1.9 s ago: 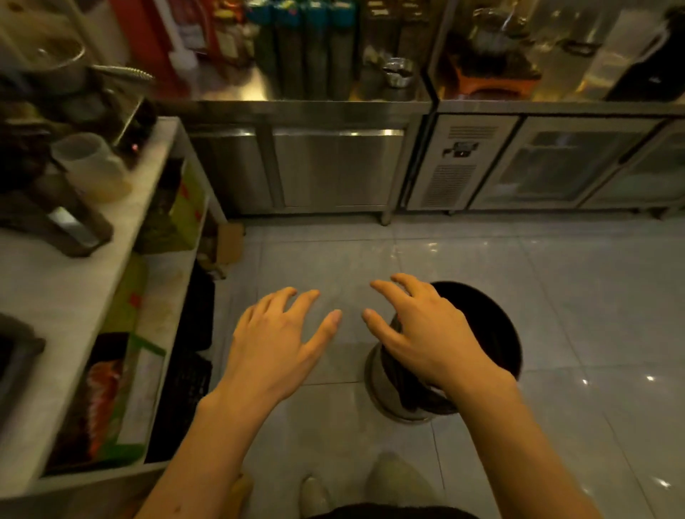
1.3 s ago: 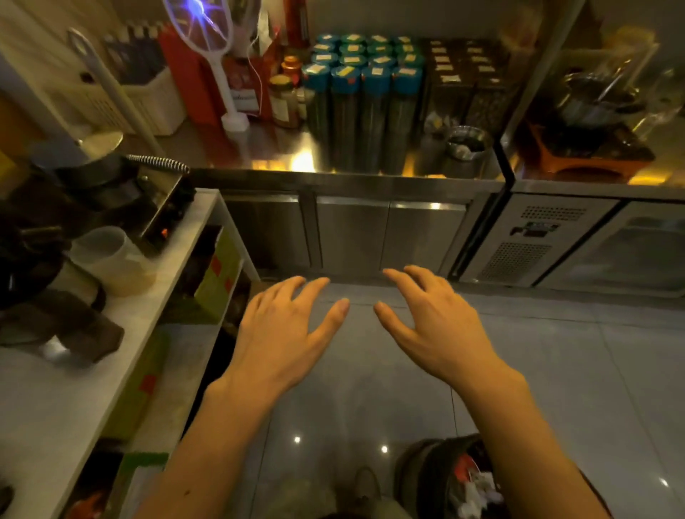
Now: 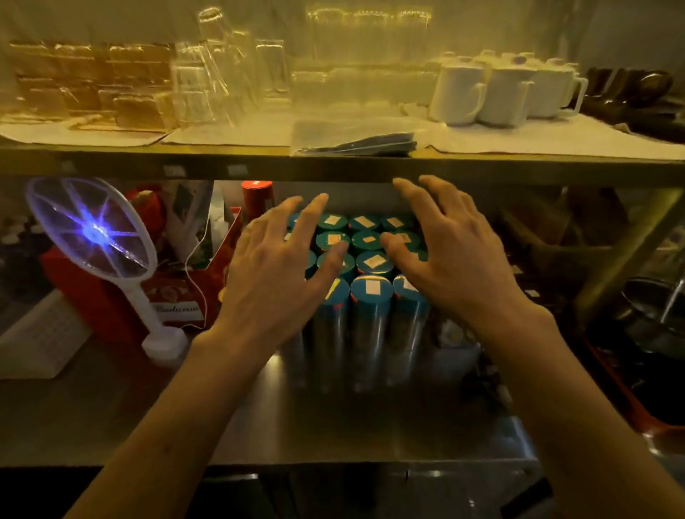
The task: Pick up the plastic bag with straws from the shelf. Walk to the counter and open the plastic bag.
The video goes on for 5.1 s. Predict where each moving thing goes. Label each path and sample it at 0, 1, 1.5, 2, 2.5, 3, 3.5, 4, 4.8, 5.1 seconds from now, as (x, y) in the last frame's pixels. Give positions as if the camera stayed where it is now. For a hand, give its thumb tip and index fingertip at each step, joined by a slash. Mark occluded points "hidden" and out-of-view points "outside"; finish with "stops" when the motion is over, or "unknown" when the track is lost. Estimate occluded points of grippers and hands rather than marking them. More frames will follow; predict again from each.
clear zip bag of black straws: (356, 138) (346, 118) (407, 116) (474, 149) (594, 430) hidden hidden hidden hidden hidden
left hand: (338, 240)/(318, 192) (353, 144)/(358, 129) (340, 111)/(346, 109) (361, 140)/(376, 141) (434, 375)/(469, 401) unknown
right hand: (386, 237)/(401, 177) (387, 149)/(383, 138) (452, 143)/(496, 109) (506, 199)/(556, 170) outside unknown

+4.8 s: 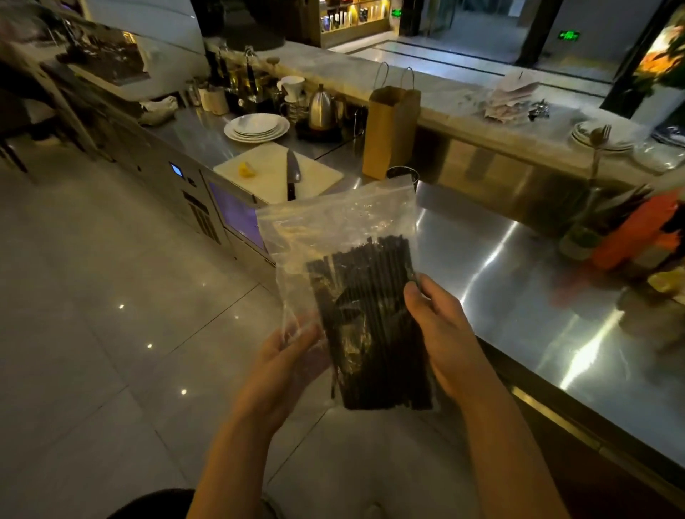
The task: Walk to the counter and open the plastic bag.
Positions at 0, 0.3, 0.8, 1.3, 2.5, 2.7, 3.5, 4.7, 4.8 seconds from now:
clear zip bag of black straws: (351, 294) (371, 262) (366, 174) (373, 145) (407, 99) (409, 127) (405, 127) (432, 133) (435, 135)
left hand: (317, 331)/(326, 319) (339, 291)/(349, 281) (343, 199)/(354, 202) (358, 170)/(377, 173) unknown
right hand: (407, 284)/(389, 279) (417, 244)/(402, 238) (390, 166)/(382, 164) (391, 125)/(385, 129) (420, 94)/(416, 92) (423, 94)/(418, 93) (424, 105)/(418, 104) (474, 139)/(469, 136) (478, 137)/(472, 136)

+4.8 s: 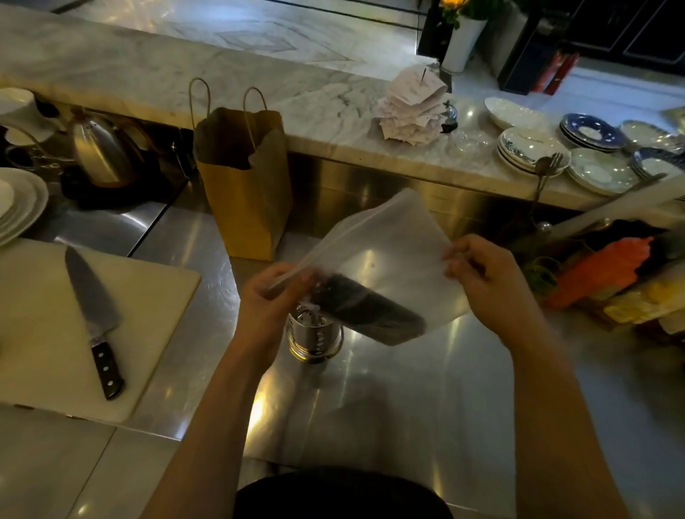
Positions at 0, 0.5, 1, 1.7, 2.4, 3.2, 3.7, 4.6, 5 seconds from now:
clear zip bag of black straws: (377, 273) (383, 287) (377, 325) (387, 328) (386, 332) (384, 333) (387, 319) (392, 298) (392, 290)
left hand: (311, 272)/(317, 273) (317, 288)/(329, 283) (363, 311)/(369, 310) (380, 325)/(383, 322) (379, 318)/(386, 314) (379, 321)/(386, 315) (386, 314)/(394, 309) (371, 290)/(378, 280) (353, 279)/(357, 270)
right hand: (453, 259)/(442, 259) (445, 261)/(435, 260) (432, 271)/(438, 254) (385, 301)/(391, 311) (393, 311)/(387, 318) (395, 309)/(393, 319) (400, 306)/(401, 314) (425, 282)/(414, 292) (445, 277)/(435, 288)

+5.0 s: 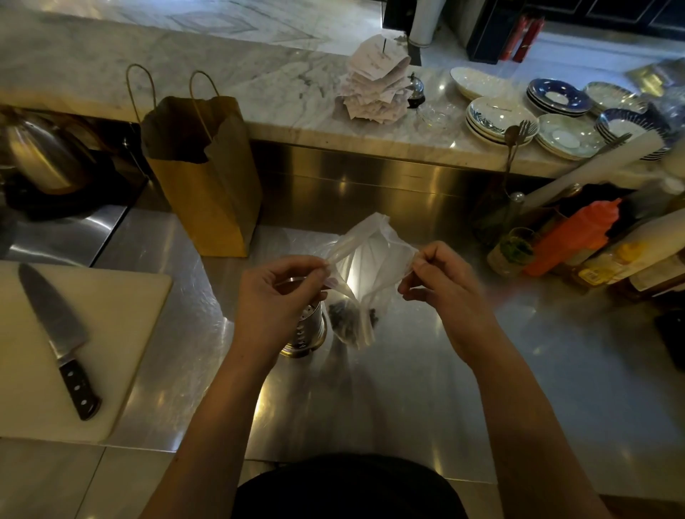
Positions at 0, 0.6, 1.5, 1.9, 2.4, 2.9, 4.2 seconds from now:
clear zip bag of black straws: (364, 278) (356, 282) (353, 286) (347, 299) (340, 310) (325, 320) (330, 320)
left hand: (322, 271)/(326, 261) (292, 268)/(295, 254) (292, 280)/(300, 270) (327, 291)/(315, 269) (307, 305)/(303, 298) (303, 292)/(301, 279) (300, 270)/(327, 281)
right hand: (417, 260)/(409, 272) (435, 256)/(428, 270) (419, 257)/(418, 266) (370, 266)/(369, 275) (365, 275)/(365, 285) (356, 298)/(357, 304) (382, 310)/(391, 290)

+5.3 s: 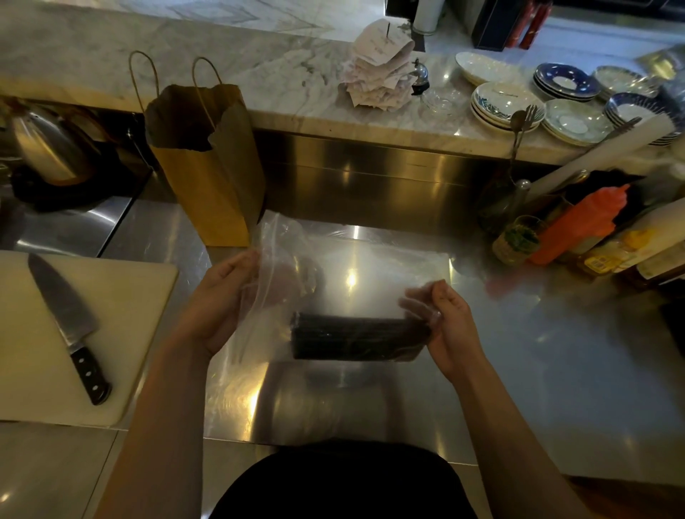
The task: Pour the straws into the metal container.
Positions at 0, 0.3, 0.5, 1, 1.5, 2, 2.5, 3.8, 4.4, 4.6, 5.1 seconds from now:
clear zip bag of black straws: (348, 294) (364, 262) (360, 258) (378, 274) (410, 264) (422, 259) (445, 264) (397, 243) (387, 237) stops
left hand: (258, 256)/(279, 254) (263, 284)/(287, 274) (313, 282)/(318, 274) (337, 286)/(347, 281) (353, 273)/(383, 265) (357, 275)/(383, 264) (377, 283)/(396, 267) (357, 276)/(380, 262) (349, 274)/(376, 261) stops
right hand: (437, 284)/(423, 295) (459, 272)/(443, 279) (450, 270)/(435, 276) (426, 300)/(434, 270) (458, 302)/(449, 277) (461, 322)/(455, 290) (477, 323)/(478, 291) (451, 277)/(448, 249) (446, 273)/(440, 245) stops

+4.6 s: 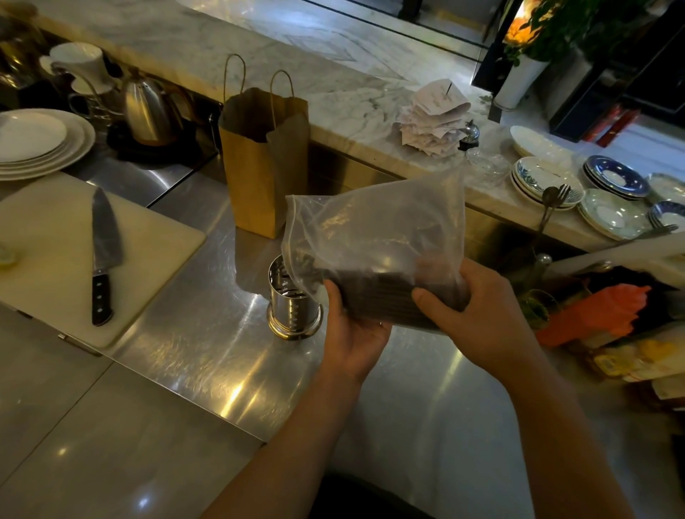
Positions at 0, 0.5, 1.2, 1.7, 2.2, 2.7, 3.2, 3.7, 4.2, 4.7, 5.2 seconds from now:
clear zip bag of black straws: (381, 253) (377, 252) (375, 247) (376, 244) (380, 242) (375, 240) (368, 241) (364, 240) (371, 239) stops
right hand: (413, 289)/(417, 264) (415, 288)/(416, 265) (413, 284)/(420, 279) (413, 281)/(417, 263) (413, 279)/(420, 265) (414, 273)/(422, 261) (415, 274)/(417, 259) (409, 272)/(411, 258) (410, 267)/(409, 254) (422, 262)/(421, 251) (418, 260)/(419, 251)

